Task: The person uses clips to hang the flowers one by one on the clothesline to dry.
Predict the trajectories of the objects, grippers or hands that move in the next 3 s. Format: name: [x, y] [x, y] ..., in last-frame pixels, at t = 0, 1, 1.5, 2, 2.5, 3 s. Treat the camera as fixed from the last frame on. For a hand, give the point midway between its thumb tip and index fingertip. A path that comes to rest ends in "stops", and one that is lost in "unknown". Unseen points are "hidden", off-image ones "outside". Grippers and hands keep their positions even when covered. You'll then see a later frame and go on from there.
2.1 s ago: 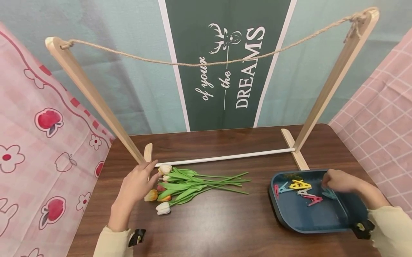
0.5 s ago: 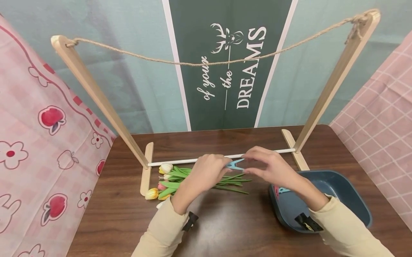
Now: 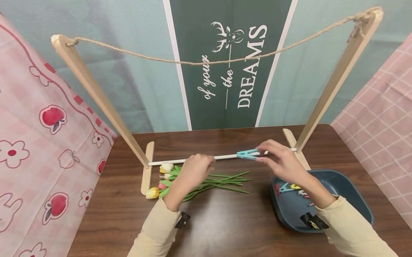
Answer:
light blue clothespin: [248, 154] [265, 149] [266, 145] [261, 141] [228, 113] [182, 69]
yellow and white tulip: [169, 191] [192, 184] [171, 141] [152, 96] stops
right hand: [261, 158] [280, 151] [282, 147] [277, 142] [244, 111] [199, 66]

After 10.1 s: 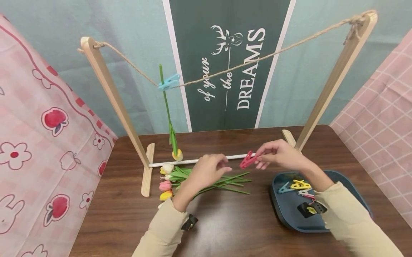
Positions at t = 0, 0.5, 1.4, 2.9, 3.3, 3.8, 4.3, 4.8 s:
red clothespin: [248, 160] [234, 162] [250, 152] [272, 148] [265, 143] [234, 115] [202, 85] [190, 77]
cream white tulip: [187, 172] [187, 172] [199, 174] [198, 132] [187, 111] [184, 112] stops
left hand: [233, 168] [235, 167] [209, 178] [198, 135] [191, 123] [188, 124] stops
right hand: [263, 160] [246, 159] [262, 152] [286, 148] [278, 142] [246, 112] [215, 80] [203, 68]

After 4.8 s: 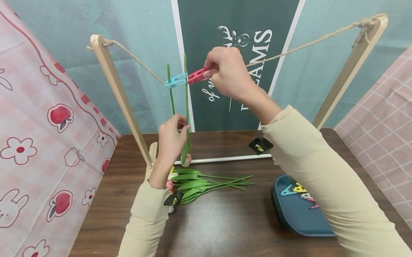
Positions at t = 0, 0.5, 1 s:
red clothespin: [197, 76] [194, 80] [191, 84]
right hand: [211, 68] [207, 72] [202, 77]

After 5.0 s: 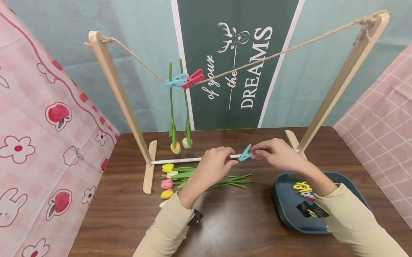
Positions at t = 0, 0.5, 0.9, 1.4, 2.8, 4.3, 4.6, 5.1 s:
light blue clothespin: [245, 153] [237, 155] [239, 155] [239, 152] [259, 151] [249, 126] [235, 96] [218, 67]
orange tulip: [211, 183] [211, 183] [211, 183] [211, 183] [205, 183] [201, 103] stops
left hand: [240, 160] [238, 160] [238, 159] [234, 160] [215, 181] [204, 111] stops
right hand: [258, 155] [251, 154] [250, 155] [253, 152] [272, 152] [263, 125] [249, 94] [232, 60]

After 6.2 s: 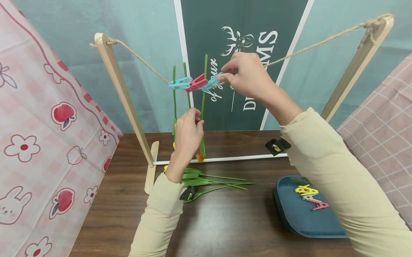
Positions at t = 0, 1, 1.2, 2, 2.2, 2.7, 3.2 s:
left hand: [205, 117] [206, 123] [206, 124] [207, 124] [206, 124] [207, 125] [208, 128]
right hand: [224, 73] [258, 110] [270, 121] [310, 168] [317, 182] [315, 192] [316, 188]

